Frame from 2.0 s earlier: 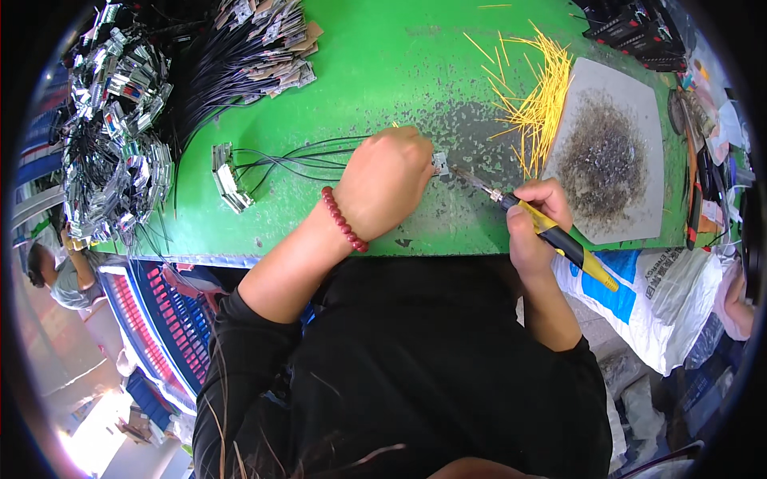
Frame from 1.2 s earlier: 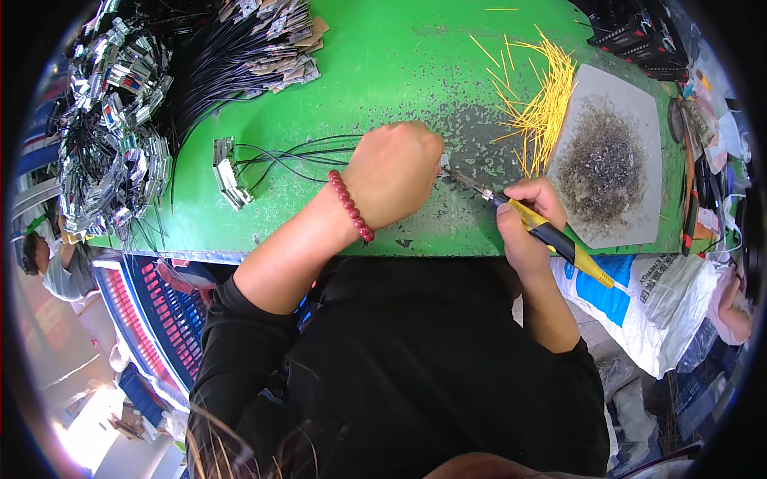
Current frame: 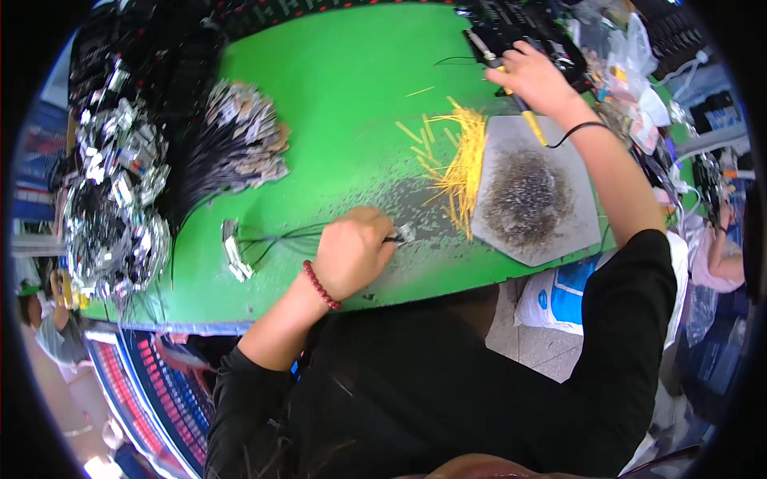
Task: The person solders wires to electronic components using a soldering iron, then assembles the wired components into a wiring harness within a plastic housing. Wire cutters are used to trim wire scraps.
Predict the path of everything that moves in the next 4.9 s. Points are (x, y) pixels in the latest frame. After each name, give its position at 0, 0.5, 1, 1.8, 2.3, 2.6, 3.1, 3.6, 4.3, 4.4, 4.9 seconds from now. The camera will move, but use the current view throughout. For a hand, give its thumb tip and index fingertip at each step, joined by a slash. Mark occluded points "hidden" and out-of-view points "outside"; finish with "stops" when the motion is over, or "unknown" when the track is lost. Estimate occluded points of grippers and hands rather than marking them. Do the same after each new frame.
yellow and black soldering iron: (508, 89) (498, 65) (495, 228) (367, 153) (364, 156) (371, 156) (417, 211) (436, 239) (431, 253) (433, 252) (438, 252)
black plastic toy car housing: (545, 46) (415, 64) (322, 129) (324, 165) (316, 168) (320, 176) (327, 175) stops
wire harness with circuit board and lights: (300, 237) (303, 262) (303, 262) (303, 262) (303, 262) (259, 254) (261, 248) stops
left hand: (386, 247)/(384, 239) (348, 197)/(342, 165) (285, 176)/(289, 125) (289, 199)/(270, 206) (328, 229)/(334, 223) (372, 234)/(376, 224) (385, 240)/(386, 233) (391, 239)/(389, 232) (388, 239)/(386, 236) stops
right hand: (510, 82)/(501, 78) (456, 61)/(461, 37) (434, 205)/(450, 196) (353, 136)/(333, 130) (348, 143)/(328, 134) (355, 147)/(335, 137) (412, 199)/(397, 181) (403, 232)/(408, 206) (406, 241)/(405, 231) (406, 240)/(404, 232) (416, 237)/(417, 225)

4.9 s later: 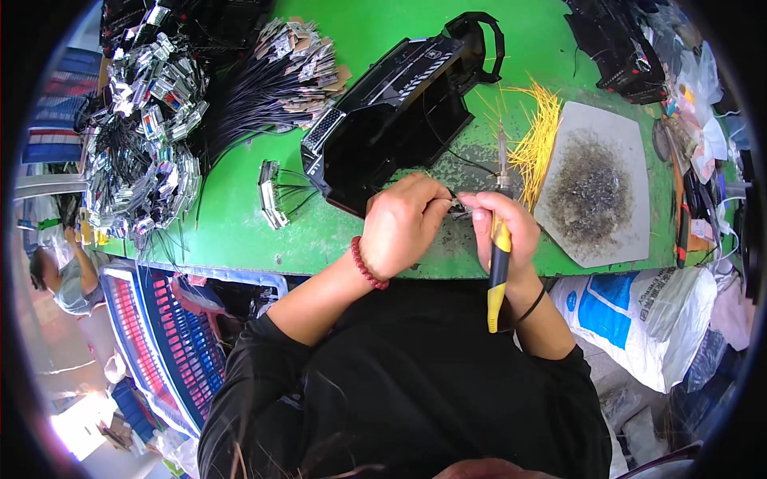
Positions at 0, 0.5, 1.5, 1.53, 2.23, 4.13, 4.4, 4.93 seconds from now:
yellow and black soldering iron: (501, 230) (499, 236) (504, 229) (507, 230) (495, 221) (480, 222) (481, 223) (611, 270)
right hand: (480, 208)/(484, 195) (476, 212)/(481, 202) (473, 208)/(479, 194) (478, 206)/(484, 192) (460, 204)/(471, 177) (467, 218)/(464, 188) (468, 216)/(465, 186) (621, 261)/(599, 228)

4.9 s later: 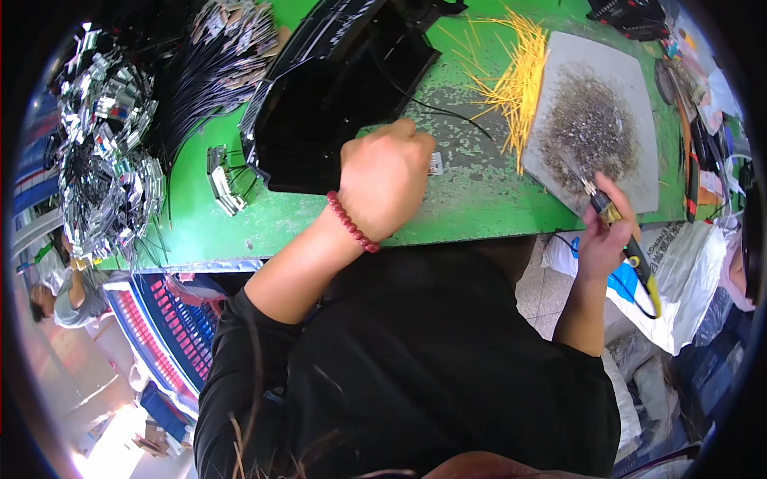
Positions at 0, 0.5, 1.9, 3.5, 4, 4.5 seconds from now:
yellow and black soldering iron: (616, 225) (651, 214) (593, 213) (522, 214) (531, 214) (533, 215)
right hand: (627, 215)/(599, 174) (643, 184)/(646, 181) (575, 195)/(577, 186) (488, 201)/(497, 189) (500, 202)/(511, 187) (502, 203)/(512, 188)

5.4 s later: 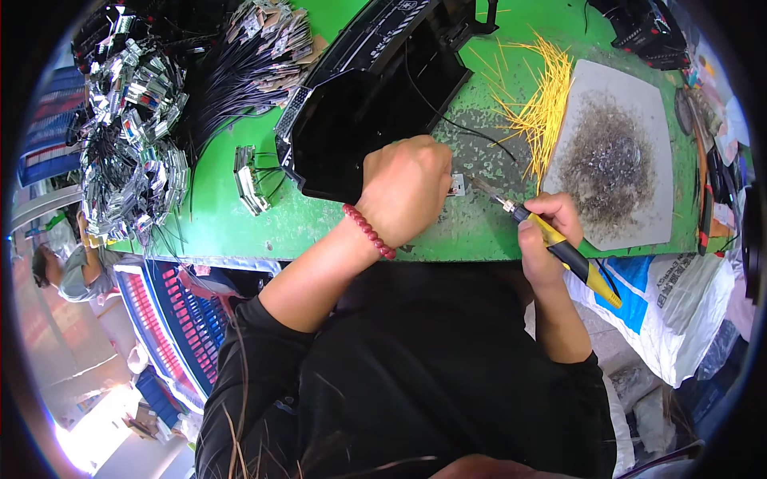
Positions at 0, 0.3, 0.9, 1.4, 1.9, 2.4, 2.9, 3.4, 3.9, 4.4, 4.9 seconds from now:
yellow and black soldering iron: (549, 236) (545, 233) (541, 234) (547, 236) (548, 241) (542, 239) (549, 234) (500, 216) (500, 152) (527, 180) (572, 224)
wire harness with circuit board and lights: (268, 175) (269, 175) (271, 175) (272, 177) (272, 176) (273, 175) (272, 177) (275, 179) (309, 185) (306, 185) (285, 186)
left hand: (442, 171)/(434, 174) (440, 172)/(434, 175) (443, 172)/(439, 175) (443, 172)/(439, 176) (442, 172)/(438, 175) (443, 172)/(439, 176) (444, 173)/(438, 176) (443, 177)/(442, 173) (446, 181)/(441, 175) (446, 182)/(445, 173) (467, 179)/(470, 173)
right hand: (520, 223)/(529, 209) (514, 222)/(524, 209) (509, 223)/(516, 207) (518, 222)/(527, 209) (518, 228)/(528, 215) (512, 225)/(522, 215) (521, 222)/(535, 207) (468, 191)/(479, 170) (493, 134)/(481, 107) (504, 157)/(510, 123) (554, 176)/(557, 144)

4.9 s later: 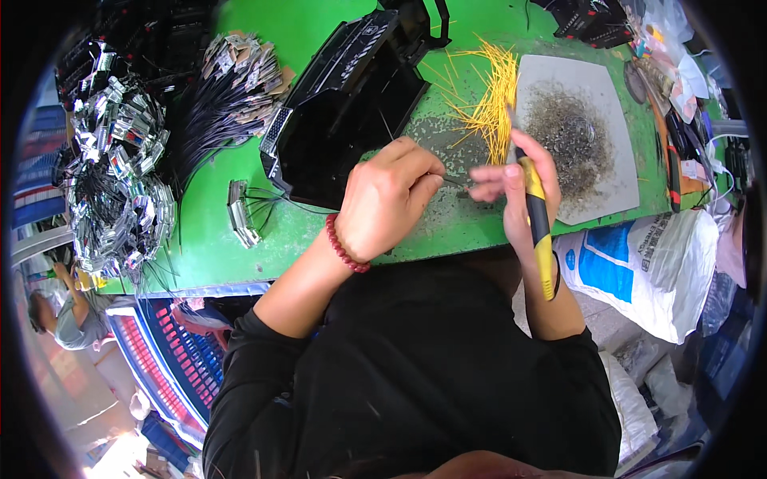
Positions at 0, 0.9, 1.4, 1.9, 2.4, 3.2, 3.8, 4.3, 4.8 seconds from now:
yellow and black soldering iron: (535, 201) (501, 209) (499, 207) (491, 213) (494, 227) (492, 201) (488, 192) (489, 186) (478, 216)
wire harness with circuit board and lights: (271, 204) (280, 201) (279, 202) (281, 198) (289, 202) (313, 186) (308, 181) (312, 178) (290, 198)
left hand: (432, 177)/(434, 171) (435, 201)/(427, 196) (432, 202)/(431, 202) (429, 198)/(427, 194) (443, 204)/(431, 201) (442, 188)/(432, 185) (437, 188)/(430, 180) (434, 184)/(427, 176) (418, 199)/(411, 197)
right hand: (510, 161)/(509, 132) (445, 208)/(468, 170) (448, 208)/(464, 165) (443, 201)/(464, 169) (459, 202)/(473, 171) (458, 182)/(466, 153) (448, 175)/(457, 144) (456, 171)/(463, 136) (434, 192)/(447, 156)

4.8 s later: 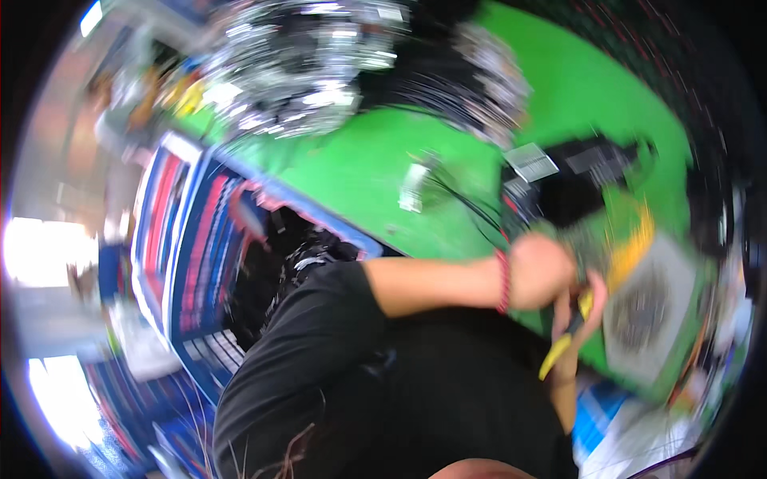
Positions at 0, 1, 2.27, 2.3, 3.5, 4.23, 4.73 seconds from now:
yellow and black soldering iron: (575, 323) (593, 354) (585, 349) (585, 349) (588, 304) (644, 299) (657, 314)
wire harness with circuit board and lights: (465, 204) (471, 207) (462, 198) (462, 197) (487, 207) (571, 238) (618, 192)
left hand: (552, 283)/(548, 278) (558, 273)/(556, 270) (559, 272)/(556, 269) (559, 273)/(556, 269) (565, 272)/(574, 265) (566, 243)/(585, 229) (597, 158)/(611, 165)
right hand: (562, 287)/(588, 271) (587, 334)/(598, 330) (577, 331)/(587, 328) (576, 331)/(586, 328) (575, 289)/(586, 279) (627, 250)/(659, 242) (652, 278)/(676, 280)

